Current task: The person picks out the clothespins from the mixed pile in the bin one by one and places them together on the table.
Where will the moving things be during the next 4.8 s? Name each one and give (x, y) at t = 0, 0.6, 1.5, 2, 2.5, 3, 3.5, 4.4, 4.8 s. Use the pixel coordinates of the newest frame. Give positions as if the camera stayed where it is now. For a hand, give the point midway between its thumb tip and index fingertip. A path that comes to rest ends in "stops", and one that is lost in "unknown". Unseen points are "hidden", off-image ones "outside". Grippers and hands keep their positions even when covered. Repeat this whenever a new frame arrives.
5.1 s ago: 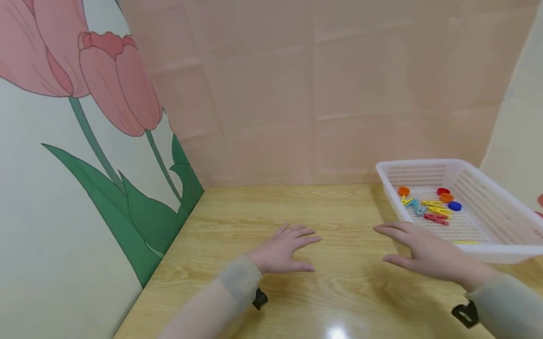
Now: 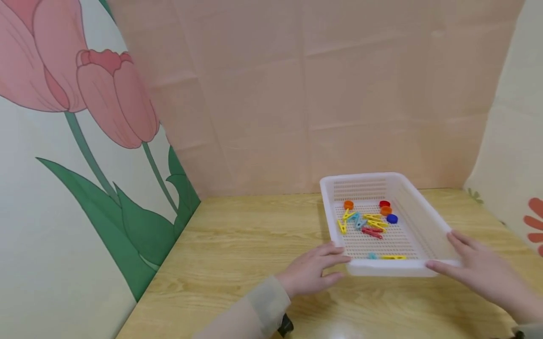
left hand: (359, 268) (357, 267) (358, 265) (357, 264) (356, 265) (358, 265) (358, 266) (366, 216) (379, 193)
right hand: (451, 247) (451, 248) (453, 250) (456, 250) (458, 251) (462, 248) stops

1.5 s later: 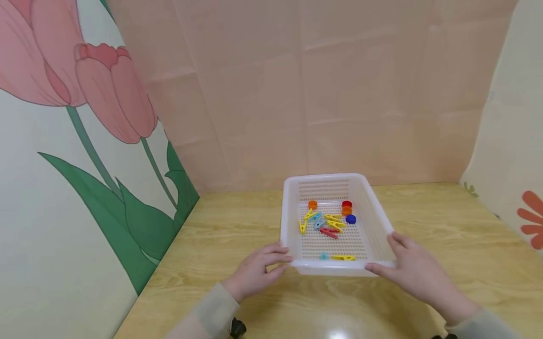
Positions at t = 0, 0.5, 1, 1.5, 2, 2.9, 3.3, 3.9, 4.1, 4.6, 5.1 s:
left hand: (300, 265) (299, 264) (299, 265) (300, 265) (300, 266) (311, 218) (327, 196) (353, 201) (350, 214) (341, 234) (340, 233)

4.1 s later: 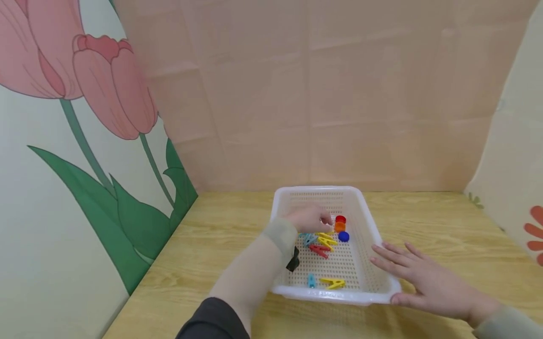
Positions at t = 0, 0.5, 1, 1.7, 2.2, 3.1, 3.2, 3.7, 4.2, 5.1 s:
red clothespin: (320, 250) (323, 250) (320, 253) (323, 246) (328, 247) (314, 204) (307, 202) (279, 191) (260, 190) (253, 216)
left hand: (342, 231) (332, 251) (331, 251) (330, 257) (334, 250) (320, 212) (315, 208) (289, 197) (267, 199) (261, 223)

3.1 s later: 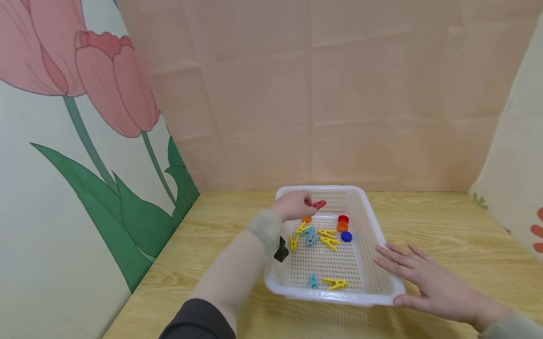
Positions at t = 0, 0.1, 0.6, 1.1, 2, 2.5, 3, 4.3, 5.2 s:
red clothespin: (317, 204) (311, 202) (283, 190) (262, 190) (255, 216) (256, 221) (258, 224) stops
left hand: (323, 212) (319, 208) (292, 197) (270, 198) (263, 222) (264, 226) (266, 229) (265, 203) (317, 185)

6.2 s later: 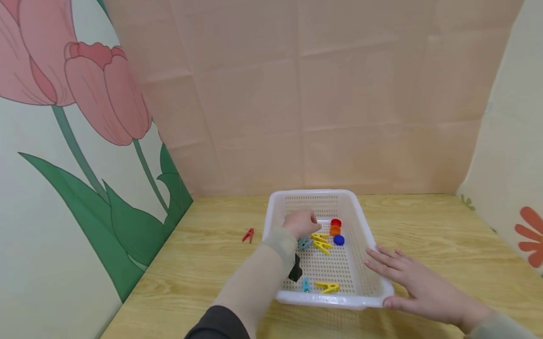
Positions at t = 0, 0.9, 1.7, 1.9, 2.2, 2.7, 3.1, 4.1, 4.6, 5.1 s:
yellow clothespin: (322, 247) (322, 247) (317, 253) (317, 251) (317, 251) (319, 253) (320, 253) (326, 242) (326, 227) (306, 205)
left hand: (328, 227) (333, 250) (330, 253) (329, 254) (327, 255) (325, 256) (324, 256) (332, 244) (331, 231) (312, 210)

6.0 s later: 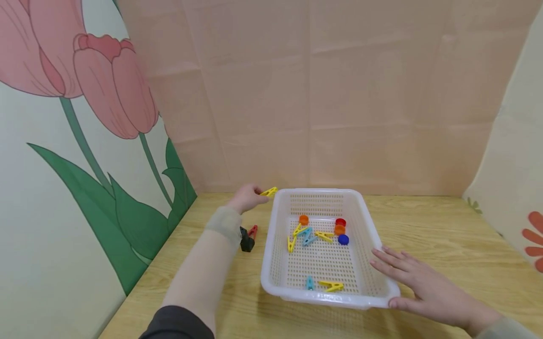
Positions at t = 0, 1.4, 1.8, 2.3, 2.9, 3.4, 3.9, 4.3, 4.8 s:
yellow clothespin: (269, 192) (239, 220) (242, 224) (243, 228) (245, 228) (244, 231) (244, 231) hidden hidden
left hand: (277, 198) (249, 224) (251, 230) (254, 234) (252, 231) (251, 220) (261, 199) (278, 185) (306, 184)

